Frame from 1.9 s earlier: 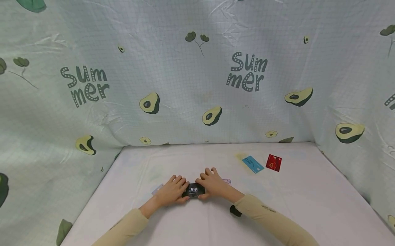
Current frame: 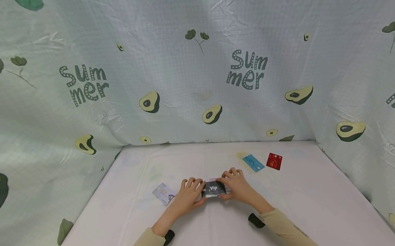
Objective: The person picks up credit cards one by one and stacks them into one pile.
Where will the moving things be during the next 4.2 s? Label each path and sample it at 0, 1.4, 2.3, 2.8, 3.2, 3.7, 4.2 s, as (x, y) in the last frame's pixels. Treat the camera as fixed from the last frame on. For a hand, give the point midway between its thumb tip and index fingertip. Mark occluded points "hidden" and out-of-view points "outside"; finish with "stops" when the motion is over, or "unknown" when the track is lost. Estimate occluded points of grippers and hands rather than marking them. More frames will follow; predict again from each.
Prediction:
black VIP card: (213, 189) (221, 184) stops
left hand: (203, 190) (212, 185) (211, 186) (211, 186) (211, 186) (211, 185) (208, 187)
right hand: (215, 189) (223, 184) stops

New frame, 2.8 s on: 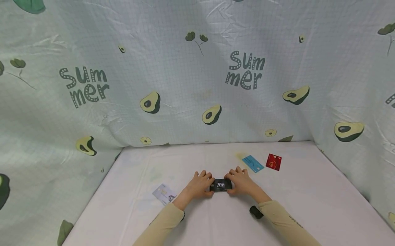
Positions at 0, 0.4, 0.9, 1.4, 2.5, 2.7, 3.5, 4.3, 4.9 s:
left hand: (211, 186) (211, 186) (211, 186) (208, 187) (183, 201) (177, 200) (159, 189) (158, 194) (161, 198)
right hand: (223, 186) (224, 186) (224, 185) (221, 186) (197, 195) (193, 197) (175, 200) (172, 204) (175, 200)

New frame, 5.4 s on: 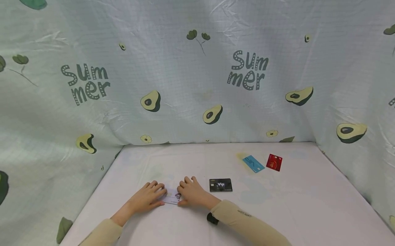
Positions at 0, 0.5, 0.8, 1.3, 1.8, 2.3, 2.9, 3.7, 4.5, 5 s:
pale lavender card: (170, 196) (171, 196) (171, 196) (171, 196) (170, 197) (175, 197) (184, 200) (198, 204) (208, 204) (214, 203)
left hand: (163, 198) (165, 195) (165, 195) (164, 195) (164, 195) (168, 196) (177, 198) (190, 201) (199, 202) (205, 201)
right hand: (177, 198) (175, 196) (174, 196) (173, 196) (173, 196) (178, 197) (187, 199) (201, 202) (211, 201) (217, 200)

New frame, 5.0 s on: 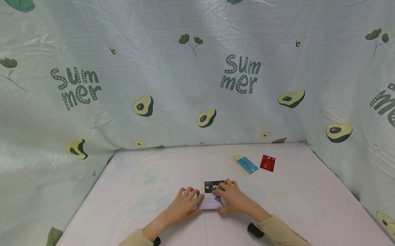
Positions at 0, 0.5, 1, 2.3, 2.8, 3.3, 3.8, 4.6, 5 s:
pale lavender card: (210, 201) (213, 200) (216, 197) (216, 189) stops
left hand: (200, 203) (204, 199) (207, 196) (207, 188) (207, 190) (207, 190) (207, 189) (211, 187) (216, 185)
right hand: (212, 202) (216, 198) (219, 195) (219, 187) (219, 188) (220, 189) (220, 188) (227, 185) (236, 185)

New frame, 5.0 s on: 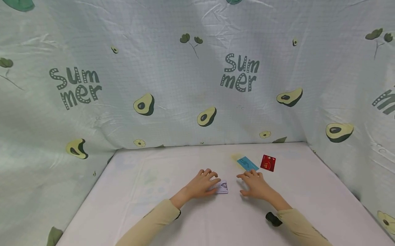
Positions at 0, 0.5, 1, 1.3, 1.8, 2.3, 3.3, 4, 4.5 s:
left hand: (216, 185) (221, 181) (230, 172) (235, 167) (238, 162) (243, 165) (245, 171) stops
right hand: (236, 184) (244, 185) (254, 176) (255, 172) (250, 168) stops

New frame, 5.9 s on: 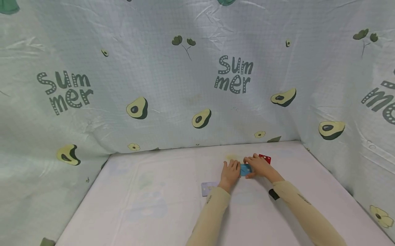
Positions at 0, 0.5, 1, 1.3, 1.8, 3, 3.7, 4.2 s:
light blue card: (244, 170) (245, 170) (246, 172) (246, 172) (247, 174) (238, 181) (226, 184) (221, 185)
left hand: (238, 169) (238, 170) (238, 169) (238, 169) (239, 173) (230, 181) (219, 185) (212, 186)
right hand: (242, 171) (242, 172) (243, 172) (244, 173) (244, 174) (235, 182) (224, 185) (220, 185)

